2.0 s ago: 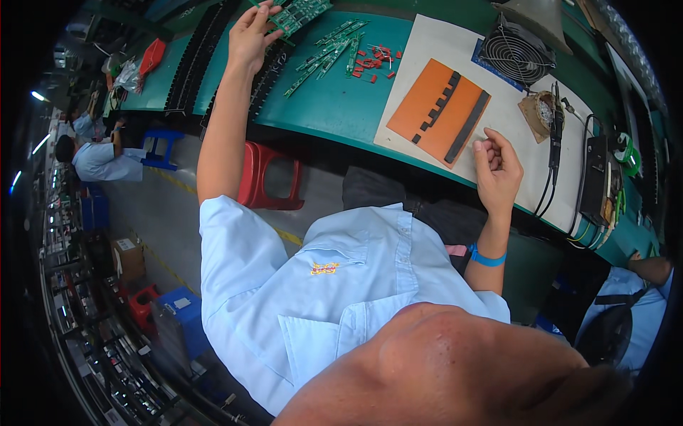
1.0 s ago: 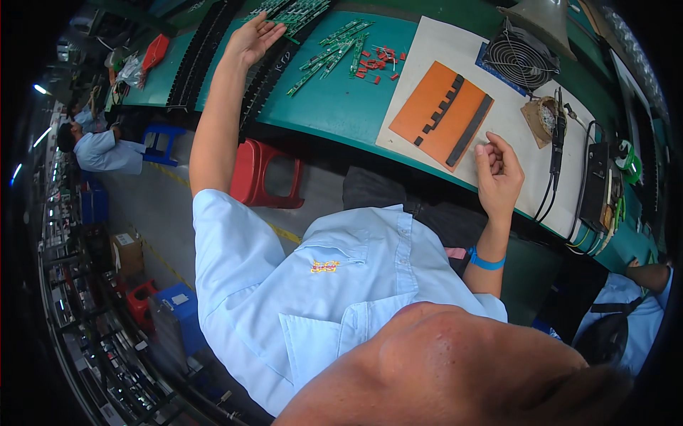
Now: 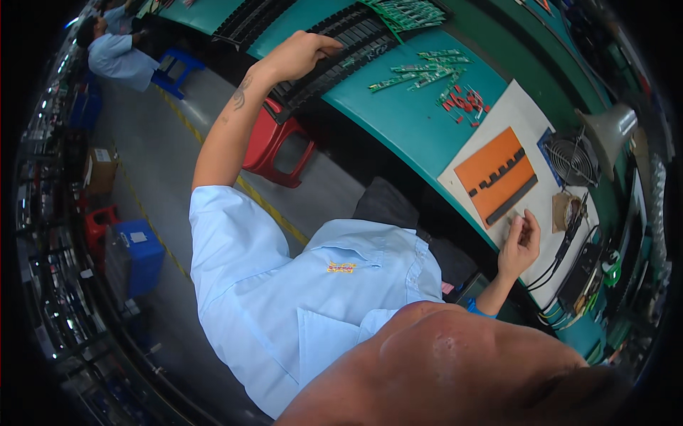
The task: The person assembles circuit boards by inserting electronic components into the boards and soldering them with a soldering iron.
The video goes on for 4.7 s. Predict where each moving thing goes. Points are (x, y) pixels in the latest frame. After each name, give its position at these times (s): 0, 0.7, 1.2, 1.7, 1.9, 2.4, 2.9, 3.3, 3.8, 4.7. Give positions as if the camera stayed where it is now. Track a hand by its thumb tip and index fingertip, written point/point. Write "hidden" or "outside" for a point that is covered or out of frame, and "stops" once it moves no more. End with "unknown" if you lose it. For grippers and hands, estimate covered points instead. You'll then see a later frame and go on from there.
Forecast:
narrow green circuit board: hidden hidden (363, 54) (371, 42) (368, 31) (418, 65) (415, 63) hidden hidden hidden
left hand: (322, 53)/(334, 42) (357, 53)/(355, 49) (349, 53)/(349, 51) (350, 49)/(346, 48) (349, 42)/(342, 40) (403, 68)/(395, 61) (402, 55)/(392, 49) outside (275, 8)/outside (347, 72)/(319, 44)

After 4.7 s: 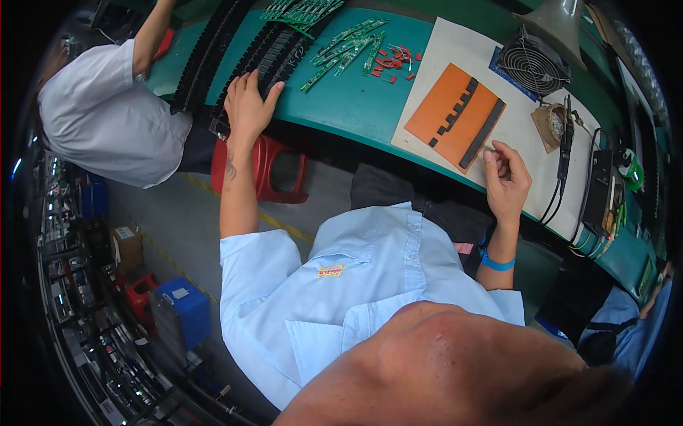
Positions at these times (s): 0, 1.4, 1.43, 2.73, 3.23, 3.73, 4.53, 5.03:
narrow green circuit board: hidden hidden hidden (382, 83) (388, 89) (398, 110) (393, 137) (392, 146)
left hand: (283, 85)/(253, 72) (335, 71)/(324, 56) (344, 70)/(334, 57) (380, 96)/(372, 91) (388, 104)/(378, 96) (394, 111)/(389, 101) (392, 122)/(404, 127) (390, 137)/(405, 136)
right hand: (486, 155)/(491, 144) (503, 149)/(507, 138) (490, 146)/(491, 134) (409, 90)/(411, 79) (405, 92)/(409, 79) (408, 94)/(415, 75) (404, 127)/(414, 112) (406, 139)/(413, 124)

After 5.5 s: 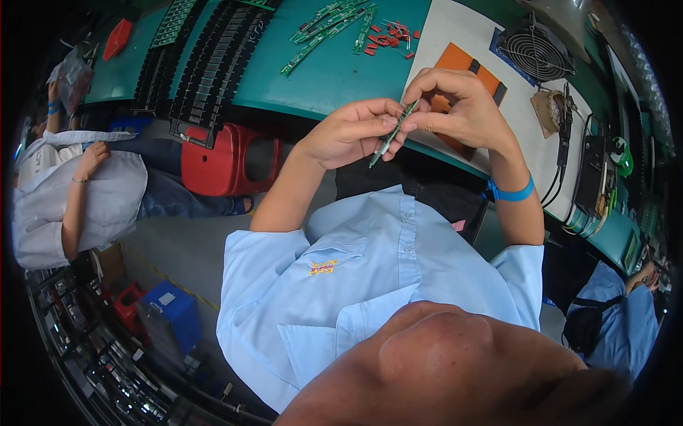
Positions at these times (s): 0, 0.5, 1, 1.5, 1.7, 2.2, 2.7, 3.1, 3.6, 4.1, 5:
black soldering iron: (566, 128) (566, 128) (566, 128) (566, 128) (577, 148) (558, 166) (497, 164) (492, 162) (491, 163) (557, 159) (491, 169)
narrow green circuit board: (393, 134) (395, 124) (409, 130) (418, 105) (421, 103) (429, 108) (425, 116) (424, 117) (425, 119) (424, 115) (430, 119)
left hand: (389, 122)/(406, 119) (392, 111)/(410, 108) (402, 120)/(418, 113) (414, 94)/(426, 86) (417, 92)/(429, 85) (427, 96)/(435, 91) (426, 106)/(434, 100) (425, 108)/(433, 100) (426, 110)/(436, 102) stops
right hand: (408, 123)/(410, 108) (413, 107)/(410, 91) (458, 115)/(458, 85) (567, 154)/(559, 134) (572, 171)/(575, 159) (545, 185)/(565, 177) (478, 191)/(492, 170) (474, 188)/(486, 167) (472, 189)/(484, 169) (536, 166)/(558, 156) (472, 194)/(485, 175)

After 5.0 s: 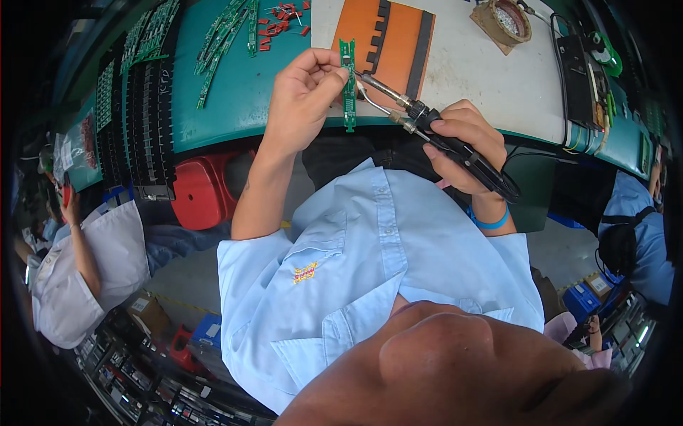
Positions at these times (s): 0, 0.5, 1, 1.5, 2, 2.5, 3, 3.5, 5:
black soldering iron: (427, 119) (429, 119) (531, 75) (526, 73) (478, 60) (473, 65) (482, 65) (498, 76) (404, 44)
narrow green circuit board: (349, 86) (349, 86) (350, 78) (352, 70) outside outside outside stops
left hand: (343, 75)/(347, 65) (345, 74)/(348, 65) (346, 70)/(348, 60) (351, 60)/(351, 49) outside outside (425, 74)/(432, 59) (511, 240)/(503, 230) (370, 83)/(374, 73)
right hand: (428, 151)/(430, 127) (429, 152)/(429, 128) (498, 83)/(519, 61) (502, 82)/(524, 63) (462, 77)/(476, 56) (458, 78)/(472, 57) (466, 72)/(482, 54) (474, 72)/(489, 54) (384, 78)/(393, 49)

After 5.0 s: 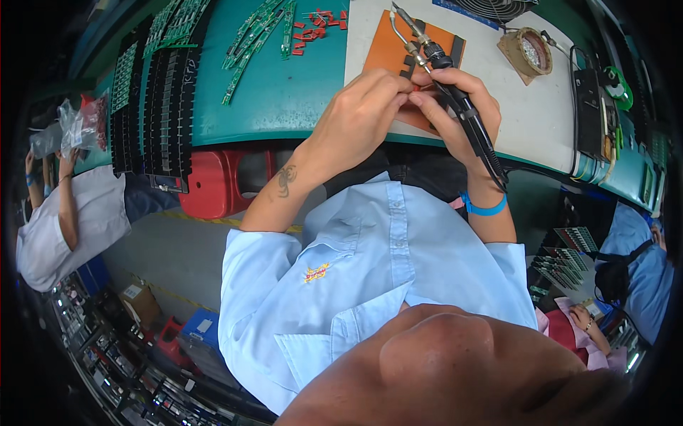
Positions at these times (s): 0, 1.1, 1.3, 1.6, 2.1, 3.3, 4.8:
black soldering iron: (442, 70) (469, 68) (474, 69) (481, 74) (472, 71) (467, 78) (465, 127)
narrow green circuit board: (288, 30) (276, 16) (318, 42) (375, 73) (397, 90) (411, 98) (377, 88)
small red capacitor: (416, 89) (441, 82) (447, 82) (447, 84) (439, 78) (432, 79) hidden
left hand: (402, 101)/(407, 92) (279, 43)/(273, 28) (312, 57)/(315, 33) (360, 84)/(376, 56) (379, 102)/(399, 77) (402, 110)/(413, 79) (383, 75)/(392, 71)
right hand: (416, 98)/(429, 72) (441, 91)/(461, 69) (443, 90)/(467, 69) (443, 96)/(474, 76) (429, 89)/(464, 71) (428, 97)/(461, 81) (456, 155)/(472, 127)

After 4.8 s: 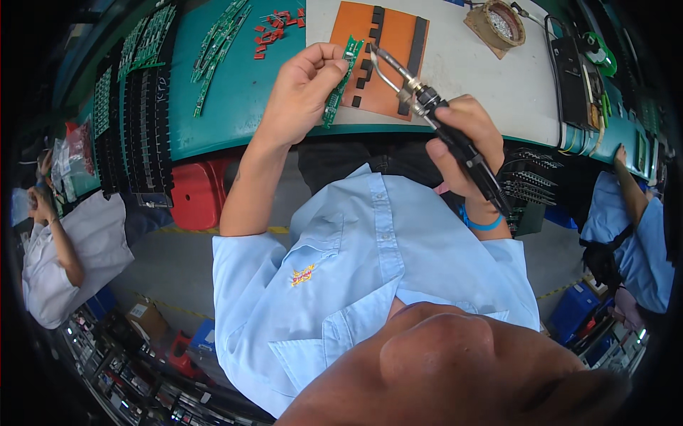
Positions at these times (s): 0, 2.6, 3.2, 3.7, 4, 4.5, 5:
black soldering iron: (431, 109) (526, 83) (486, 72) (482, 68) (481, 66) (371, 52) (355, 38)
narrow green circuit board: (340, 81) (335, 66) hidden hidden hidden hidden hidden
small red capacitor: hidden hidden hidden hidden (258, 47) (351, 72) (333, 63)
left hand: (343, 67)/(352, 61) (338, 51)/(338, 44) outside (250, 20)/(243, 10) (256, 52)/(250, 43) (291, 69)/(283, 50) (290, 72)/(278, 52)
right hand: (427, 138)/(438, 107) (478, 103)/(494, 76) (468, 90)/(487, 68) (465, 87)/(480, 65) (462, 86)/(477, 65) (359, 82)/(362, 49) (339, 74)/(342, 40)

